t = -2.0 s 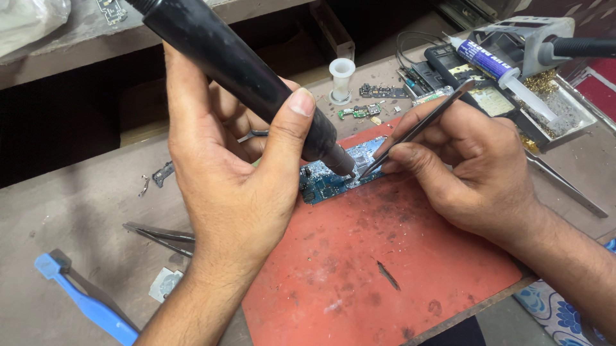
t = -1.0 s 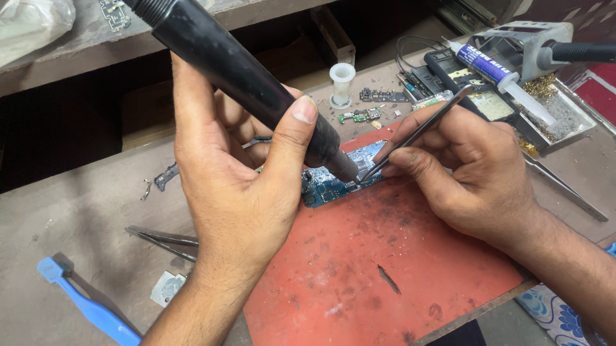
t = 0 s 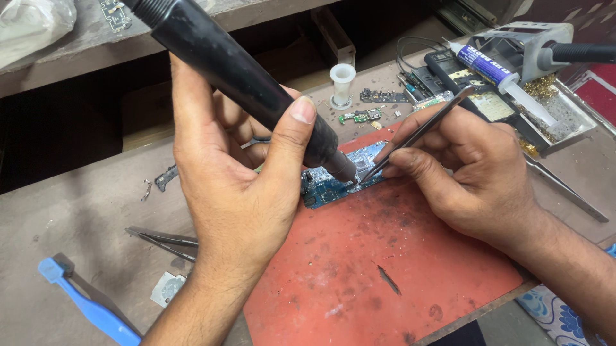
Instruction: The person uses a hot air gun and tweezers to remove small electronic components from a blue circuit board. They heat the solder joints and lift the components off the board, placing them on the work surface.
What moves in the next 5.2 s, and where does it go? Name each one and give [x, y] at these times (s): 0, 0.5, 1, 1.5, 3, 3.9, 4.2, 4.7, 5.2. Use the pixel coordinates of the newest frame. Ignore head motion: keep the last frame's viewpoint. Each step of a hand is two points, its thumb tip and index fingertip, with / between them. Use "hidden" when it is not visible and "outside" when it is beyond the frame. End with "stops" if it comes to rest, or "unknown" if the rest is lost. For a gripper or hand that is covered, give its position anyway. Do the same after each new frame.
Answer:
black hot air gun: [247, 85] [229, 79] [216, 75] [222, 77] [221, 74] [215, 74] [211, 73] [216, 76] [208, 77]
metal tweezers: [419, 133] [421, 132] [439, 125] [425, 136] [494, 78] [489, 89] [483, 91] [478, 96] [478, 96]
tiny silver electronic component: [357, 186] [362, 183] [364, 171] hidden [402, 137] stops
left hand: [299, 102]/[202, 20] [289, 96]/[196, 24] [282, 90]/[187, 26] [283, 96]/[192, 32] [297, 93]/[150, 12] [289, 93]/[134, 19] [290, 89]/[126, 14] [292, 91]/[140, 11] [288, 84]/[120, 13]
right hand: [403, 153]/[403, 138] [404, 152]/[404, 138] [418, 143]/[421, 125] [405, 154]/[403, 138] [474, 93]/[480, 74] [463, 104]/[468, 87] [459, 105]/[466, 88] [452, 113]/[459, 95] [454, 110]/[461, 93]

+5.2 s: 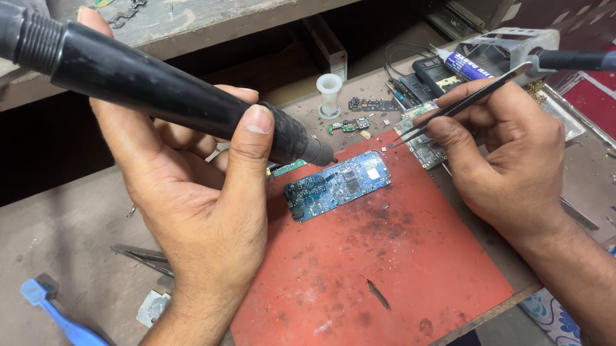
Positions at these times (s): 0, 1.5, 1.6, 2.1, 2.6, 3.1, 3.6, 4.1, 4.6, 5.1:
black hot air gun: [180, 98] [179, 93] [180, 92] [175, 90] [174, 90] [166, 92] [156, 98] [161, 92] stops
metal tweezers: [459, 105] [447, 109] [448, 107] [471, 97] [396, 141] [400, 156] stops
flux syringe with blue label: [470, 71] [470, 71] [470, 71] [470, 71] [470, 71] [470, 71] [463, 63] [466, 58] [479, 77] [467, 57]
left hand: [261, 103]/[87, 37] [252, 106]/[126, 38] [254, 105]/[126, 38] [249, 104]/[125, 36] [248, 103]/[129, 35] [244, 103]/[82, 26] [238, 103]/[60, 18] [242, 105]/[74, 19] [244, 105]/[79, 21] [241, 103]/[80, 26]
right hand: [437, 119]/[442, 102] [427, 122]/[430, 106] [432, 120]/[433, 106] [441, 111]/[448, 82] [403, 150]/[417, 145] [487, 54]/[498, 32] [466, 88]/[472, 65] [472, 79]/[488, 56] [474, 68]/[455, 50] [463, 56]/[437, 52]

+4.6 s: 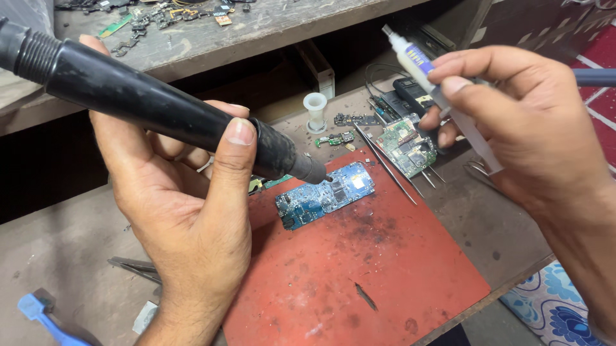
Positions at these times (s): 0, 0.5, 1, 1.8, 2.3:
flux syringe with blue label: [443, 98] [431, 81] [404, 96] [385, 125] [384, 131]
left hand: [243, 123]/[97, 53] [241, 121]/[98, 58] [237, 119]/[91, 56] [241, 120]/[130, 60] [241, 119]/[157, 70]
right hand: [448, 86]/[432, 70] [438, 76]/[416, 72] [411, 90]/[457, 18] [382, 140]/[452, 36] [388, 147]/[450, 52]

